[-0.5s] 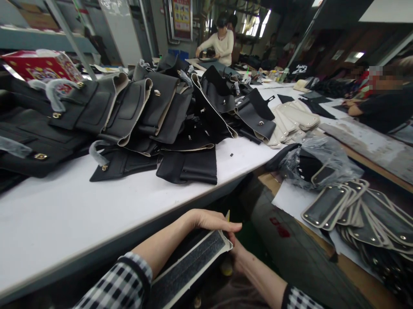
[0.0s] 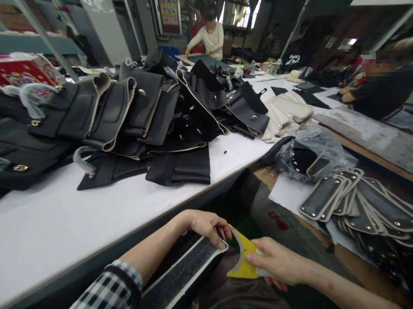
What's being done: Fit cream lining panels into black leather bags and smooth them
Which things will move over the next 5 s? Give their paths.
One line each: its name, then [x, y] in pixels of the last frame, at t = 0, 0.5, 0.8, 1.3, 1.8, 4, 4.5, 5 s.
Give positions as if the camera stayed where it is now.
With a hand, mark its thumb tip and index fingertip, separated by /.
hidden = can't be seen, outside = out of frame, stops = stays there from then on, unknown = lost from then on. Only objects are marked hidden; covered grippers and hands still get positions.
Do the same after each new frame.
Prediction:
black leather bag with cream-edged panel: [184, 275] [186, 270] [184, 269] [185, 264] [172, 284] hidden [192, 281] [186, 278]
yellow scraper tool: [248, 262] [237, 260] [233, 261] [227, 261] [214, 265] hidden [208, 223] [214, 219]
left hand: [224, 258]/[232, 242] [226, 252]/[233, 231] [224, 252]/[233, 226] [222, 252]/[233, 215] [229, 234]/[224, 211] unknown
right hand: [249, 254]/[251, 264] [235, 251]/[238, 262] [230, 253]/[233, 263] [220, 249]/[225, 266] [212, 251]/[207, 273] unknown

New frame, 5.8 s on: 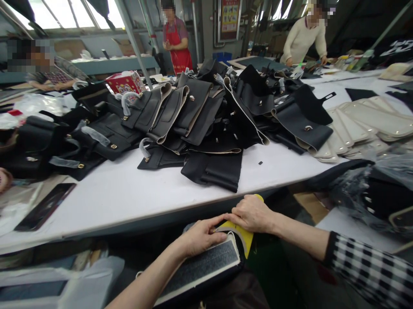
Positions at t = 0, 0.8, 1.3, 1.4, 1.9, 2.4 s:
black leather bag with cream-edged panel: [199, 270] [199, 270] [200, 274] [199, 277] [188, 284] [192, 275]
yellow scraper tool: [244, 228] [243, 232] [243, 240] [243, 242] [241, 258] [259, 243]
left hand: [228, 237]/[229, 216] [226, 237]/[227, 242] [226, 238]/[230, 240] [227, 238]/[230, 241] [226, 231]/[227, 247] [228, 239]/[229, 241]
right hand: [227, 215]/[241, 220] [224, 219]/[237, 221] [226, 221]/[236, 225] [226, 222]/[237, 227] [227, 234]/[238, 244] [254, 225]/[241, 246]

